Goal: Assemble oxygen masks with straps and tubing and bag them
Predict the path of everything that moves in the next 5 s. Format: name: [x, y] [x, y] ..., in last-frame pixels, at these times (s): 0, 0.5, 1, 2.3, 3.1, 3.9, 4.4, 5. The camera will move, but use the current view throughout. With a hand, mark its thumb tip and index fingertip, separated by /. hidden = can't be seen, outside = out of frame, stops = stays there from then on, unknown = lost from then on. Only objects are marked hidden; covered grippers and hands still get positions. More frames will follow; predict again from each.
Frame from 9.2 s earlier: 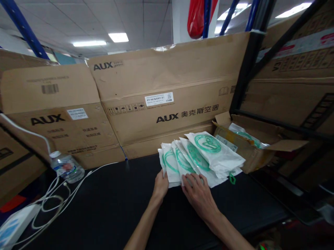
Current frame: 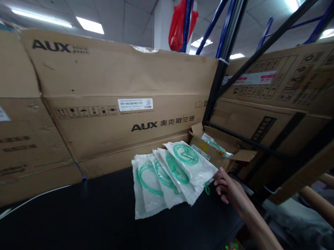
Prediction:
white and clear plastic bag: [190, 162] [193, 159] [195, 155] outside outside outside [61, 242] [76, 222]
coiled green tubing: [186, 154] [186, 153] [187, 146] [113, 240] [120, 245] outside outside outside
clear oxygen mask with green strap: [186, 154] [187, 153] [188, 146] [119, 235] [126, 249] outside outside [155, 245]
right hand: [218, 168]/[214, 175] [212, 162]/[214, 163] [221, 162]/[215, 152] outside outside/[131, 247] outside unknown

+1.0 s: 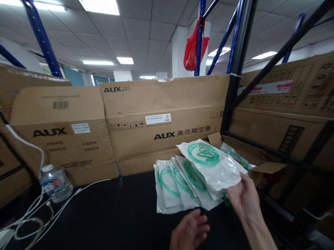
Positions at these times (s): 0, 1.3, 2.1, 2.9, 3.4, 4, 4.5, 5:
white and clear plastic bag: [211, 163] [141, 233] [146, 236] [142, 233] [111, 214] [118, 204] [133, 195] [135, 188]
coiled green tubing: [203, 154] [141, 224] [146, 229] [146, 237] [159, 241] [176, 247] [177, 246] [178, 245]
clear oxygen mask with green strap: [205, 154] [146, 221] [151, 235] [150, 238] [161, 238] [174, 238] stops
right hand: [237, 170]/[231, 161] [171, 242]/[161, 234] [162, 240]/[156, 229] [161, 244]/[157, 240] unknown

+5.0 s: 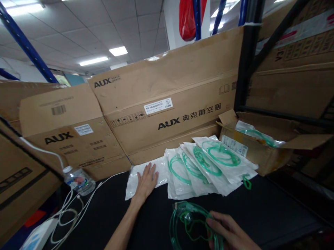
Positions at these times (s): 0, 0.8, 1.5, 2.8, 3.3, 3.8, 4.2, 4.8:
coiled green tubing: [196, 228] [172, 248] [160, 241] [162, 231] [157, 230] [157, 230] [160, 229] [159, 227]
clear oxygen mask with green strap: [192, 220] [169, 233] [159, 228] [148, 227] [138, 226] [166, 244] outside outside
left hand: [158, 173]/[155, 166] [151, 224]/[155, 213] [151, 228]/[152, 218] [144, 228]/[147, 223] [134, 228]/[135, 220] outside [161, 219]/[167, 221] [173, 222]/[178, 217]
right hand: [208, 217]/[205, 218] [186, 226]/[191, 243] [173, 217]/[172, 209] [162, 233]/[160, 238] [154, 237]/[155, 247] [158, 237]/[156, 249] [157, 248]/outside [171, 236]/outside

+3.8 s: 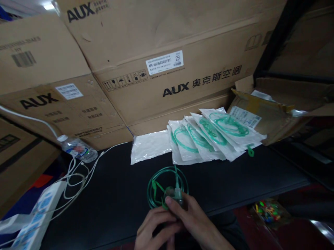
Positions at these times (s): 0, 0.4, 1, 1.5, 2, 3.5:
coiled green tubing: [167, 187] [170, 188] [168, 187] [168, 187] [153, 192] [153, 197]
clear oxygen mask with green strap: [175, 199] [177, 208] [184, 214] [186, 210] [187, 205] [214, 219]
left hand: [168, 230]/[180, 228] [170, 181]/[174, 182] [181, 182]/[184, 179] [182, 181]/[183, 180] [181, 180]/[182, 182] [138, 188]/[135, 193]
right hand: [168, 195]/[165, 202] [168, 203]/[163, 204] [180, 193]/[169, 203] [180, 188]/[172, 206] [178, 193]/[175, 201] [207, 199]/[199, 213]

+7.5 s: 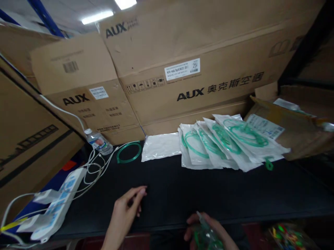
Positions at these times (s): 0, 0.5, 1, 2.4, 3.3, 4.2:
clear oxygen mask with green strap: [209, 236] [197, 204] [191, 193] [182, 190] [193, 191] [188, 192]
left hand: [144, 188]/[145, 186] [196, 214]/[191, 198] [180, 186]/[184, 192] [184, 193]/[185, 209] unknown
right hand: [203, 208]/[188, 223] [207, 183]/[192, 182] [199, 187]/[189, 175] [188, 196]/[183, 189] [198, 189]/[195, 182] [190, 197]/[187, 185]

